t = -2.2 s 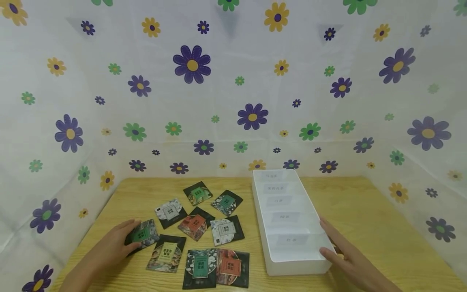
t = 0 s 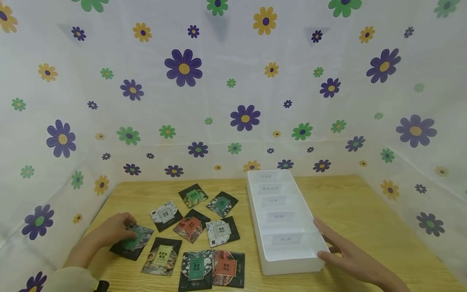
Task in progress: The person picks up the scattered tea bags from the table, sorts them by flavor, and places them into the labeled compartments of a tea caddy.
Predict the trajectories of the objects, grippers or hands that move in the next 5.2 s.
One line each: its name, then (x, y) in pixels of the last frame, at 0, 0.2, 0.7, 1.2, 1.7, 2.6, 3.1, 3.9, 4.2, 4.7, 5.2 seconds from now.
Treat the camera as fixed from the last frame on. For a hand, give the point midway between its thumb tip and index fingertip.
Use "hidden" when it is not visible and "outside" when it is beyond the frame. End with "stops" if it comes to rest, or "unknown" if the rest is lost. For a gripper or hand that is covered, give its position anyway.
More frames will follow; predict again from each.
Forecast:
black tea bag with teal-green label: (132, 241) (130, 241) (156, 219) (208, 200) (250, 202) (279, 215) (284, 225) (281, 224) (277, 223) stops
left hand: (142, 226) (138, 224) (161, 202) (204, 186) (243, 189) (274, 203) (281, 217) (278, 213) (262, 201) (221, 198) (175, 195)

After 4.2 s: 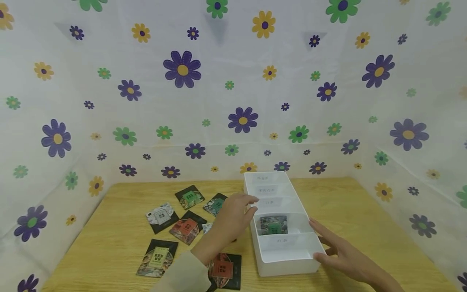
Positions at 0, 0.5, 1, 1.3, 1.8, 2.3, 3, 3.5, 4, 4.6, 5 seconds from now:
black tea bag with white label: (162, 217) (162, 217) (162, 217) (162, 217) (164, 218) (164, 218) (162, 217) (160, 215) (147, 202) (177, 184) (207, 180)
left hand: (259, 203) (218, 199) (172, 196) (155, 199) (155, 204) (160, 208) (160, 212) (158, 209) (145, 194) (172, 174) (201, 170)

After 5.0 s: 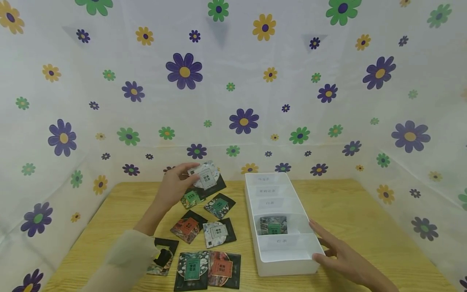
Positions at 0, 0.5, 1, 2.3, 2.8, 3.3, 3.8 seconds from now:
black tea bag with white label: (207, 179) (241, 185) (259, 192) (276, 206) stops
left hand: (201, 170) (235, 175) (254, 181) (274, 201) (269, 192) (248, 188) (223, 203)

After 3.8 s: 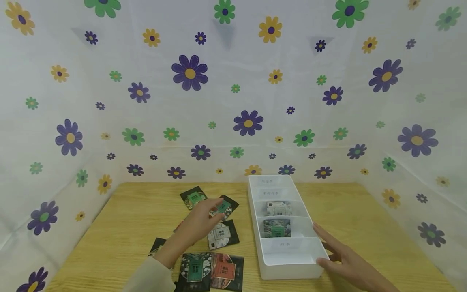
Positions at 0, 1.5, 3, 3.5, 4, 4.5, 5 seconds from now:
black tea bag with white label: (223, 234) (226, 234) (226, 231) (224, 221) (238, 200) (259, 191) (269, 192)
left hand: (227, 205) (219, 232) (223, 223) (222, 209) (234, 189) (253, 181) (262, 182)

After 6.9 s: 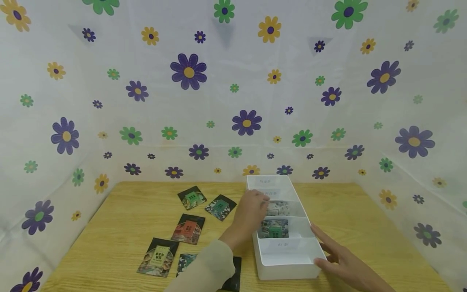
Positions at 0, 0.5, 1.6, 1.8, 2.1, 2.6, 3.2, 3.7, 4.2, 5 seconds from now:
black tea bag with red label: (188, 229) (188, 229) (189, 229) (190, 229) (191, 227) (199, 228) (203, 231) (203, 231) (206, 231) (211, 214)
left hand: (269, 199) (246, 191) (188, 221) (187, 224) (188, 224) (194, 220) (196, 219) (198, 228) (203, 225) (207, 209)

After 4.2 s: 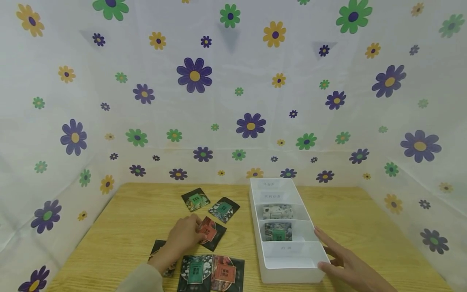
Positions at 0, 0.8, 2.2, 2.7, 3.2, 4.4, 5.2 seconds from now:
black tea bag with red label: (209, 233) (214, 216) (291, 249) (293, 257) (291, 256) stops
left hand: (206, 227) (211, 211) (286, 238) (291, 249) (288, 245) (233, 262) (231, 264)

